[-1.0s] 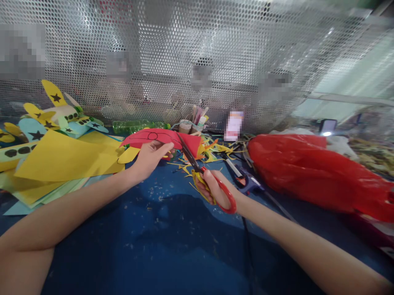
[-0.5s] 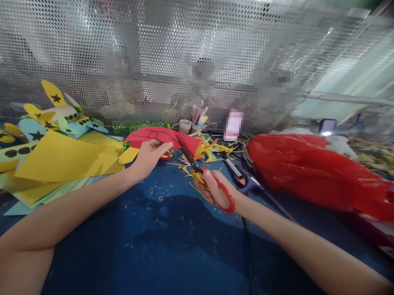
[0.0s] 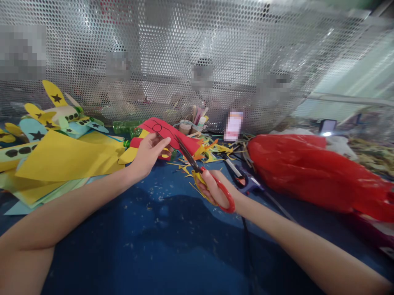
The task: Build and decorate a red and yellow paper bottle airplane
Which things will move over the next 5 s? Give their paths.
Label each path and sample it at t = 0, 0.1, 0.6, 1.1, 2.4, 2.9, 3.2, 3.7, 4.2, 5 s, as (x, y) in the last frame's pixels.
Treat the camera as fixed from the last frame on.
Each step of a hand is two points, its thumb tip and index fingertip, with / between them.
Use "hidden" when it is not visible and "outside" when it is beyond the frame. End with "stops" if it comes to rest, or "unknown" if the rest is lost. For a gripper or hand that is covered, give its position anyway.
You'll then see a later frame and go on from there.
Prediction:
red paper with propeller outline: (165, 133) (165, 131) (165, 130) (161, 122) (168, 127) (169, 127) (168, 127) (169, 130) (168, 133) (163, 134)
left hand: (173, 138)/(168, 139) (173, 137)/(167, 136) (173, 137)/(165, 132) (181, 141)/(171, 134) (185, 148)/(173, 137) (184, 148)/(173, 136) (183, 148)/(174, 135) (184, 147)/(174, 134) (178, 142)/(170, 136) (182, 145)/(179, 147)
right hand: (197, 167)/(206, 189) (196, 168)/(206, 189) (198, 168)/(206, 190) (203, 173)/(198, 194) (205, 172)/(201, 189) (205, 172)/(203, 188) unknown

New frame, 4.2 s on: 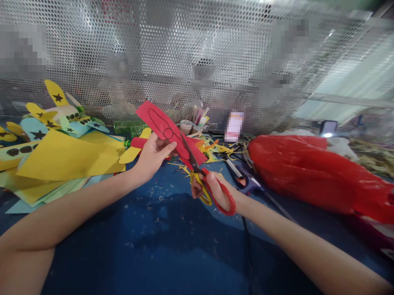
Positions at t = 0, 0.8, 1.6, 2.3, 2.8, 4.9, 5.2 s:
left hand: (179, 142)/(171, 135) (183, 145)/(180, 147) (186, 147)/(181, 149) (185, 146)/(180, 147) (184, 149)/(177, 149) (183, 149)/(178, 144) (182, 148)/(177, 142)
right hand: (208, 173)/(201, 191) (209, 170)/(200, 191) (209, 170)/(204, 188) (206, 169)/(205, 186) (203, 169)/(198, 191) (200, 167)/(206, 186) (198, 168)/(206, 185)

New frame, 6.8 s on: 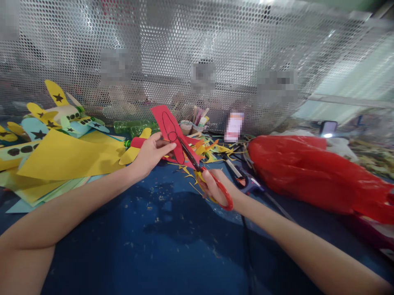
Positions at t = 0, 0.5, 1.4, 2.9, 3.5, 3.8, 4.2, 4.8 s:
red paper with propeller outline: (172, 134) (171, 136) (178, 141) stops
left hand: (178, 144)/(176, 137) (179, 144)/(177, 139) (186, 152)/(182, 144) (185, 150)/(183, 140) stops
right hand: (200, 168)/(208, 186) (202, 169)/(200, 189) (203, 170)/(198, 190) (205, 168)/(203, 188) stops

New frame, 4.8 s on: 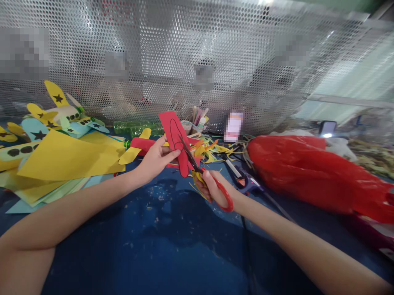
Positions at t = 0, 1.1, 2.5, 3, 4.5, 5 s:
left hand: (184, 151)/(181, 141) (187, 154)/(183, 143) (183, 151)/(180, 148) stops

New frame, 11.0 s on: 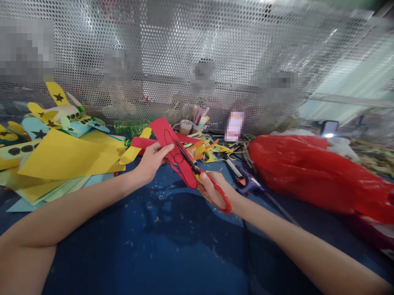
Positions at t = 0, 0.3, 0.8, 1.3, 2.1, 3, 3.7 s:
red paper with propeller outline: (175, 153) (175, 153) (181, 158) (181, 159) (181, 160) (182, 160) (185, 165)
left hand: (176, 144)/(175, 147) (175, 142)/(175, 144) (182, 149)/(180, 153) (183, 150)/(181, 153) (183, 150)/(181, 154) (182, 146)/(181, 150) (185, 149)/(185, 150)
right hand: (197, 171)/(207, 189) (195, 171)/(205, 190) (198, 172)/(197, 196) (200, 172)/(202, 197) (201, 174)/(205, 192) (199, 174)/(199, 196) (200, 176)/(205, 192)

